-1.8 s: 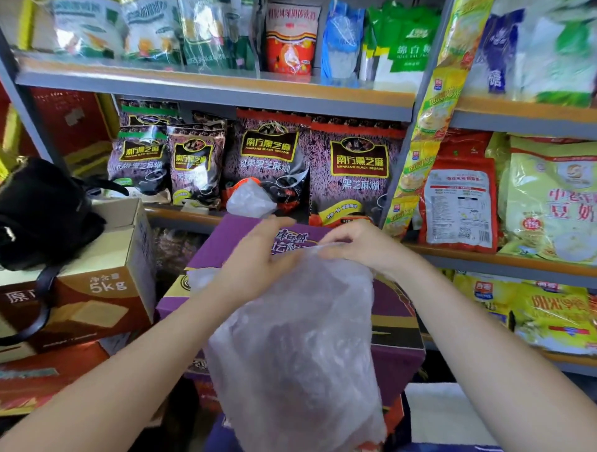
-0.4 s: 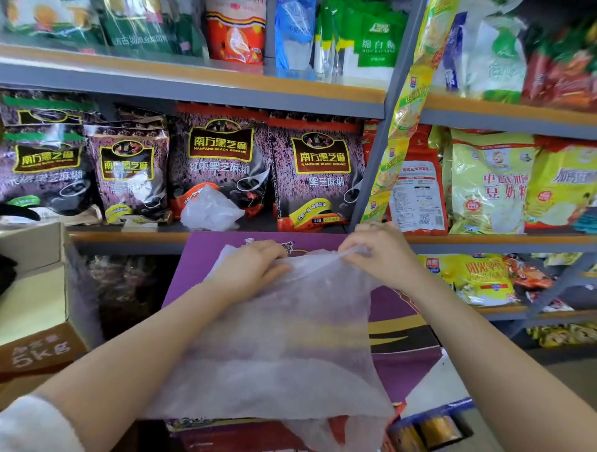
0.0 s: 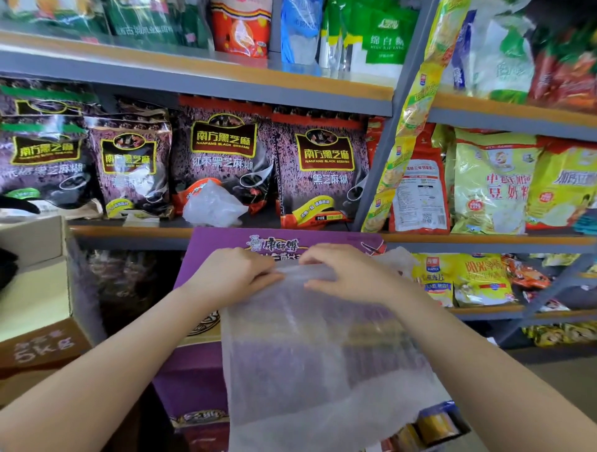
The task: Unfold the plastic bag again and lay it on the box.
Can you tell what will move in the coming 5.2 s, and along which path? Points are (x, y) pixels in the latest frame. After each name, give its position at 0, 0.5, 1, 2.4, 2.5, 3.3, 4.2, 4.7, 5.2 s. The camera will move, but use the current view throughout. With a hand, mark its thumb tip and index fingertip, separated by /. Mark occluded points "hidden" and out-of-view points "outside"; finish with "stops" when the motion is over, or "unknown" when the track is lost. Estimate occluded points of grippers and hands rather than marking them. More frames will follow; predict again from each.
translucent white plastic bag: (322, 352) (295, 362) (277, 341) (314, 321) (314, 321) (318, 333) (319, 333) (322, 332) (341, 329)
left hand: (284, 272)/(254, 278) (271, 275)/(263, 263) (264, 242)/(249, 247) (315, 242)/(298, 254) (309, 242)/(298, 254) (356, 250)/(329, 262) (330, 245)/(314, 256) (327, 242)/(310, 258) (336, 250)/(314, 263)
right hand: (304, 282)/(301, 268) (299, 273)/(319, 291) (300, 271)/(323, 279) (398, 223)/(393, 220) (400, 216)/(394, 222) (385, 246)/(378, 256) (399, 225)/(387, 216) (400, 240)/(379, 243) (427, 219)/(413, 210)

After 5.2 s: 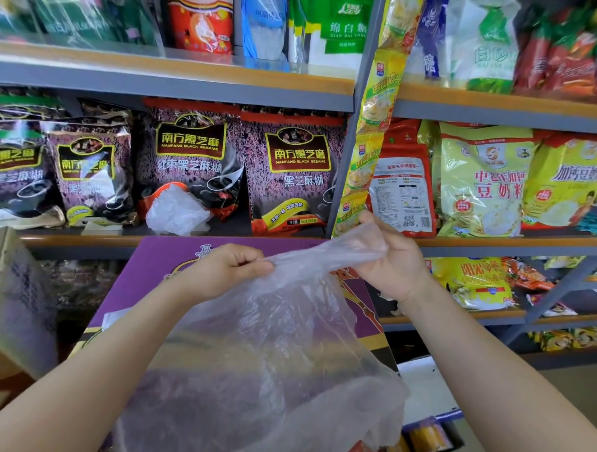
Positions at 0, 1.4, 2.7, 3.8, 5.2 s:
translucent white plastic bag: (266, 359) (282, 277) (199, 292) (199, 268) (201, 274)
left hand: (275, 264)/(251, 279) (263, 218)/(262, 195) (116, 297)/(140, 283) (208, 304)/(220, 275) (247, 292)/(261, 280)
right hand: (365, 231)/(355, 220) (282, 302)/(271, 274) (221, 293)/(235, 302) (288, 269)/(281, 268) (370, 287)/(369, 275)

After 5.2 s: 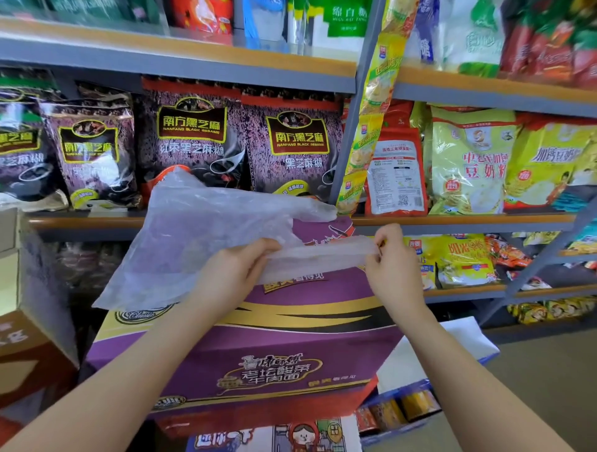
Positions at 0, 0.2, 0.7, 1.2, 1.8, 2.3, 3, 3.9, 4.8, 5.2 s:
translucent white plastic bag: (224, 242) (232, 240) (243, 242) (243, 246) (241, 249) (244, 261) (226, 301) (251, 305) (264, 301) (284, 302)
left hand: (268, 256)/(279, 246) (253, 268)/(268, 254) (287, 312)/(272, 249) (241, 277)/(216, 237) (199, 228)/(194, 215) (187, 203)/(173, 191) (224, 222)/(217, 223) (321, 215)/(300, 234) (331, 211)/(322, 212) (347, 215)/(344, 200)
right hand: (376, 252)/(375, 241) (382, 263)/(376, 226) (276, 291)/(277, 251) (267, 271)/(272, 234) (270, 220)/(267, 223) (236, 195)/(236, 199) (314, 238)/(331, 239) (363, 233)/(358, 228) (354, 223)/(371, 221) (381, 203)/(385, 199)

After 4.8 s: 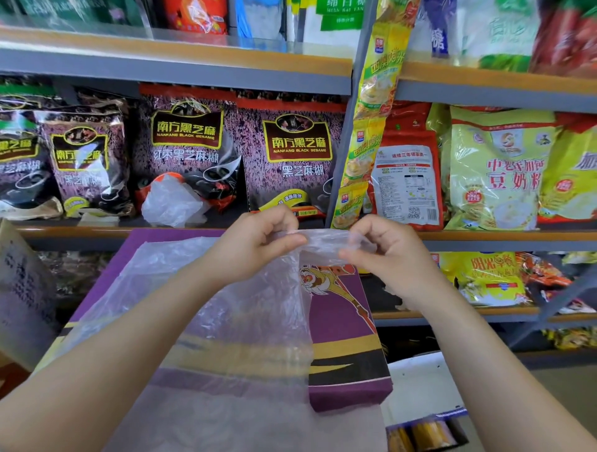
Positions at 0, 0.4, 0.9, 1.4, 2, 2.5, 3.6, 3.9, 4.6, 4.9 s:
translucent white plastic bag: (210, 349) (236, 350) (206, 347) (204, 349) (206, 350) (226, 347) (235, 350) (214, 331) (226, 322) (184, 326)
left hand: (304, 237)/(291, 239) (322, 245)/(320, 226) (327, 268)/(326, 254) (294, 258)/(281, 268) (294, 273)/(288, 267) (277, 256)/(264, 257) (199, 241)/(184, 245) (188, 235)/(178, 219) (190, 283)/(190, 242) (137, 411)/(179, 332)
right hand: (332, 252)/(349, 253) (367, 229)/(369, 226) (353, 254)/(351, 244) (358, 252)/(346, 256) (359, 278)/(355, 269) (380, 259)/(378, 261) (297, 255)/(303, 235) (214, 261)/(227, 230) (295, 260)/(321, 237) (171, 402)/(203, 342)

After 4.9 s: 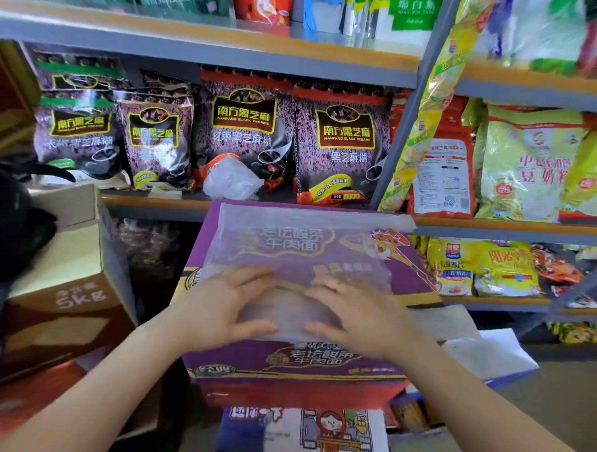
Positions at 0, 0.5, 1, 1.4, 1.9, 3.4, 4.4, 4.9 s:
translucent white plastic bag: (294, 270) (303, 275) (301, 259) (305, 262) (306, 260) (315, 262) (346, 265) (355, 264)
left hand: (278, 324)/(280, 279) (235, 298)/(253, 300) (239, 238)/(230, 253) (246, 245)/(244, 212) (286, 265)/(289, 230) (384, 280)/(369, 239) (401, 342)/(380, 289) (351, 286)/(366, 291)
right hand: (301, 321)/(300, 288) (344, 289)/(356, 301) (342, 235)/(356, 241) (336, 241)/(338, 241) (336, 236)/(348, 244) (366, 259)/(392, 232) (398, 263)/(385, 249) (373, 241)/(374, 245)

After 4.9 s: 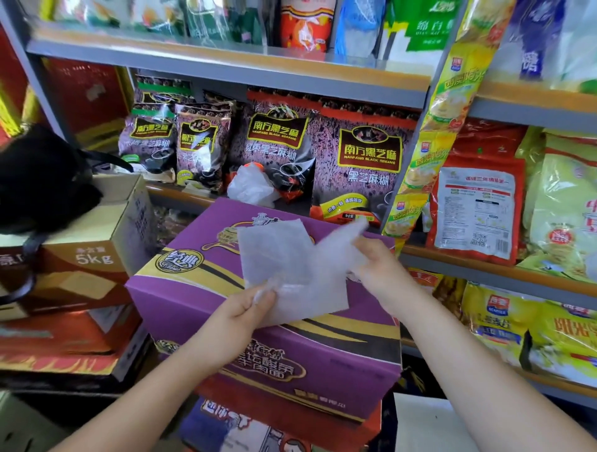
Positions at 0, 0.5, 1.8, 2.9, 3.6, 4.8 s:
translucent white plastic bag: (294, 270) (286, 267) (278, 262) (276, 264) (273, 255) (273, 263)
left hand: (276, 288)/(298, 299) (259, 275)/(261, 262) (280, 289)/(276, 239) (311, 243)/(317, 225) (257, 303)/(266, 280) (244, 232)/(233, 253)
right hand: (325, 252)/(320, 256) (314, 241)/(321, 253) (282, 243)/(291, 217) (298, 272)/(302, 247) (298, 271)/(304, 245) (308, 248)/(311, 260)

